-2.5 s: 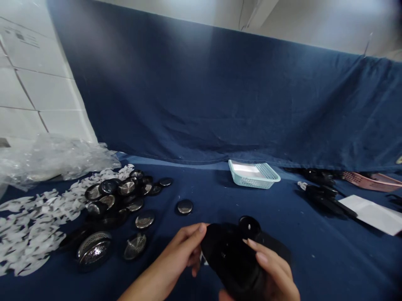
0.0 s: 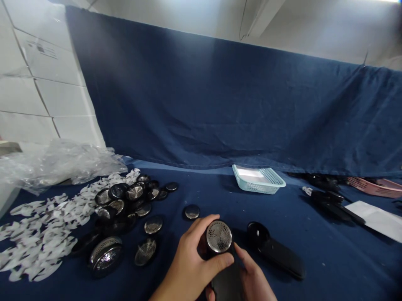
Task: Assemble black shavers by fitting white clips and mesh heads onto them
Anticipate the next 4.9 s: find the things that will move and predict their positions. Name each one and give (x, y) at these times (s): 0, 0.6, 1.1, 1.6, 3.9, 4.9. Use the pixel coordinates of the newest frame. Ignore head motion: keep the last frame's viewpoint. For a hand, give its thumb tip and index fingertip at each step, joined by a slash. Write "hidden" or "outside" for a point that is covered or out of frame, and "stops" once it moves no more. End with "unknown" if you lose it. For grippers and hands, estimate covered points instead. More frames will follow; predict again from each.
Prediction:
black shaver with mesh head: (225, 263) (227, 266) (227, 257) (233, 250) (335, 217) (335, 217)
black shaver body: (276, 252) (276, 252) (276, 252) (276, 252) (269, 244) (226, 261)
white plastic clip: (219, 259) (219, 259) (219, 259) (219, 259) (216, 264) (203, 227)
left hand: (229, 255)/(222, 217) (229, 256)/(220, 219) (226, 240)/(220, 220) (234, 258)/(227, 228) (213, 273)/(225, 250) (206, 224)/(205, 221)
right hand: (229, 240)/(207, 282) (232, 239)/(206, 277) (233, 234)/(212, 260) (240, 230)/(219, 239) (280, 251)/(271, 236) (228, 259)/(228, 228)

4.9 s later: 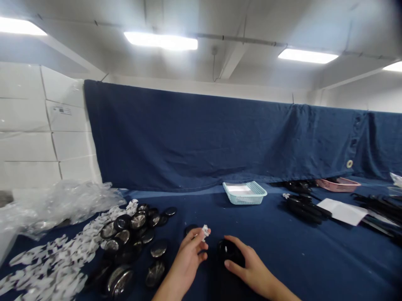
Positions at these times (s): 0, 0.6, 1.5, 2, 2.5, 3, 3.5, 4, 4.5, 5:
black shaver body: (229, 266) (219, 262) (239, 237) (236, 236) (235, 240) (226, 263) (222, 269) (219, 271) (221, 273) (221, 275)
white plastic clip: (205, 232) (208, 234) (208, 235) (211, 236) (213, 237) (207, 232) (213, 240) (218, 247) (219, 244) (220, 248)
left hand: (207, 232)/(207, 233) (207, 231)/(209, 236) (206, 231)/(208, 233) (211, 233)/(212, 234) (213, 236)/(213, 236) (213, 235)/(209, 231) (217, 243)/(215, 237) (220, 252)/(223, 243) (218, 242)/(220, 242) (220, 247)/(225, 245)
right hand: (229, 263)/(226, 237) (220, 264)/(216, 237) (237, 235)/(232, 231) (235, 233)/(230, 232) (235, 234)/(232, 232) (224, 261)/(223, 234) (221, 268)/(218, 240) stops

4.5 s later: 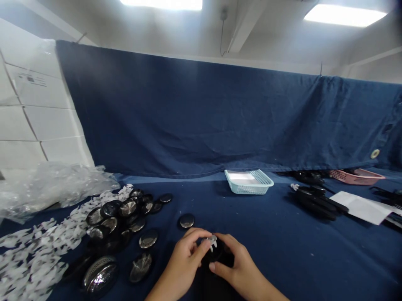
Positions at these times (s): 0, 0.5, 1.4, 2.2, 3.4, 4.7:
black shaver body: (212, 276) (212, 277) (217, 278) (216, 279) (219, 253) (224, 243)
round metal mesh head: (186, 222) (186, 222) (189, 223) (212, 241) (207, 232) (208, 243)
left hand: (211, 240)/(214, 239) (212, 246)/(219, 244) (191, 230)/(191, 216) (213, 252)/(217, 233) (207, 233)/(205, 225) (216, 257)/(213, 225)
right hand: (212, 266)/(210, 237) (214, 266)/(211, 236) (215, 267)/(212, 234) (213, 259)/(223, 220) (227, 230)/(217, 223) (232, 255)/(226, 226)

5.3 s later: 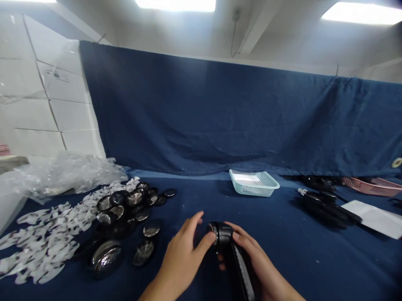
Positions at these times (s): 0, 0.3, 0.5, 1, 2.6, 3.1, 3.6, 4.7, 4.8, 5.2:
black shaver with mesh head: (325, 217) (325, 217) (325, 217) (325, 217) (325, 217) (324, 212) (312, 212) (216, 222) (217, 224) (214, 231)
black shaver body: (235, 259) (234, 261) (234, 260) (234, 258) (220, 244) hidden hidden (187, 242) (190, 244) (189, 247)
round metal mesh head: (212, 235) (212, 241) (211, 239) (211, 239) (208, 227) hidden hidden (185, 217) stops
left hand: (212, 236)/(208, 218) (213, 240)/(208, 218) (219, 253)/(212, 219) (221, 249)/(213, 222) (221, 233)/(212, 220) unknown
right hand: (233, 231)/(225, 225) (230, 233)/(224, 226) (229, 234)/(224, 227) (231, 232)/(226, 225) (235, 218)/(216, 231) (330, 214)/(338, 216) (323, 218)/(325, 218) (225, 238)/(225, 227) (222, 241)/(223, 231) (220, 253)/(225, 242)

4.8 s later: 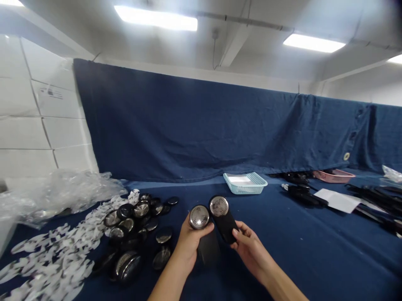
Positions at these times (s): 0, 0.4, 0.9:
right hand: (232, 232)/(231, 224) (232, 241)/(234, 233) (230, 242)/(233, 236)

